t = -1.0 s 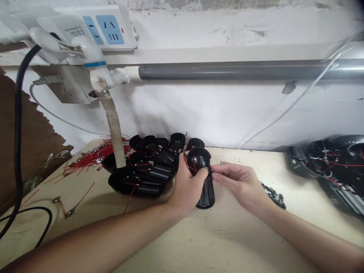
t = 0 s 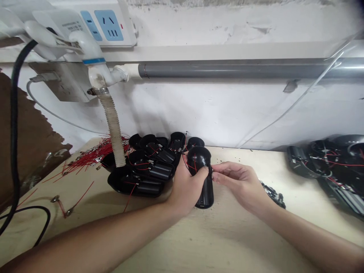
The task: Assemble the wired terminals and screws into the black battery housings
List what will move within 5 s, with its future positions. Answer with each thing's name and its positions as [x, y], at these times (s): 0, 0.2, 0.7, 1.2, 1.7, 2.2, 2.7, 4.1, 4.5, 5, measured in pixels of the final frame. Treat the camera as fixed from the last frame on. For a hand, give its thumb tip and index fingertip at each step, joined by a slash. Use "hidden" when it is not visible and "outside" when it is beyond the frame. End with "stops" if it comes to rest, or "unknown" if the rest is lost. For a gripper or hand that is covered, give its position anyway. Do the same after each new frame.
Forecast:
black battery housing with red wires: [203, 177] [203, 177] [204, 178] [204, 178] [204, 178] [205, 178] [203, 178] [207, 179] [207, 179] [211, 183]
right hand: [213, 175]/[211, 170] [213, 174]/[210, 169] [213, 173]/[213, 170] [214, 172]/[213, 168] [213, 171]/[212, 169] [213, 172]/[212, 170] [214, 173]/[215, 173] [218, 179]/[220, 176] [218, 180]/[213, 161] [218, 186]/[209, 151]

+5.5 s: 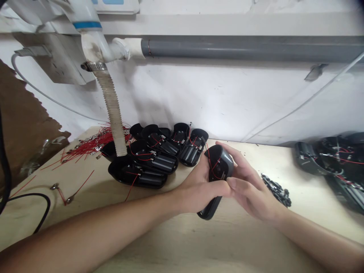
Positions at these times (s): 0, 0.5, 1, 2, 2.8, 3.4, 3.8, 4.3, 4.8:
left hand: [233, 192]/[228, 168] [250, 197]/[236, 163] [247, 194]/[228, 156] [244, 196]/[233, 163] [248, 190]/[235, 164] [219, 159]/[211, 147] [217, 162]/[214, 148] [219, 167]/[221, 152] [220, 167]/[220, 152]
right hand: [224, 178]/[217, 144] [228, 180]/[219, 144] [229, 182]/[216, 144] [224, 179]/[217, 144] [222, 178]/[216, 147] [227, 159]/[217, 142] [222, 166]/[219, 149] [223, 176]/[227, 159] [221, 174]/[225, 160]

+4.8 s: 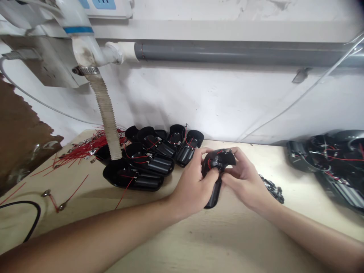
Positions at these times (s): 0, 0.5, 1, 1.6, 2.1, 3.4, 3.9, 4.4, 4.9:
black battery housing with red wires: [216, 174] [214, 175] [212, 172] [214, 167] [179, 162] stops
black battery housing with red wires: [304, 156] [304, 156] [304, 156] [304, 156] [304, 156] [304, 154] [286, 158] [260, 164] [224, 172]
left hand: [215, 167]/[215, 153] [212, 167]/[214, 153] [210, 160]/[206, 147] [212, 156]/[202, 144] [250, 244]/[236, 247] [232, 202]/[231, 172] [237, 212]/[239, 182] [216, 155]/[215, 153] [239, 182]/[224, 166]
right hand: [217, 175]/[220, 161] [217, 173]/[221, 162] [223, 168]/[216, 150] [219, 170]/[214, 149] [219, 161]/[221, 145] [299, 163]/[318, 167] unknown

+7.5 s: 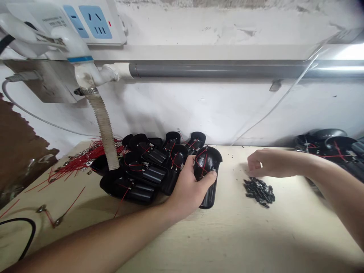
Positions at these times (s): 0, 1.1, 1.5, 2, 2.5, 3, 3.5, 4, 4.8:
black battery housing with red wires: [208, 176] [203, 184] [202, 184] [202, 182] stops
left hand: [214, 171]/[208, 162] [211, 177]/[199, 161] [209, 175]/[199, 161] stops
right hand: [252, 173]/[258, 173] [214, 171]/[212, 170] [217, 174]/[214, 170] [217, 175]/[213, 171] [215, 176]/[214, 173] [214, 178]/[213, 176] stops

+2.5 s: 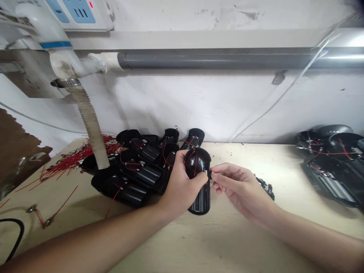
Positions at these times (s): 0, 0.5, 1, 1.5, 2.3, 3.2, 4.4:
black battery housing with red wires: [199, 180] [200, 181] [201, 181] [201, 181] [201, 182] [198, 183] [205, 187]
left hand: [203, 172]/[195, 159] [203, 173]/[196, 158] [204, 174]/[196, 158] [203, 173]/[196, 157] [204, 174]/[198, 158] [209, 173]/[199, 164] [223, 200]/[211, 163]
right hand: [211, 175]/[211, 172] [210, 177]/[209, 174] [212, 175]/[210, 175] [212, 176]/[210, 175] [212, 178]/[211, 177] [212, 178]/[214, 179] [217, 194]/[205, 166]

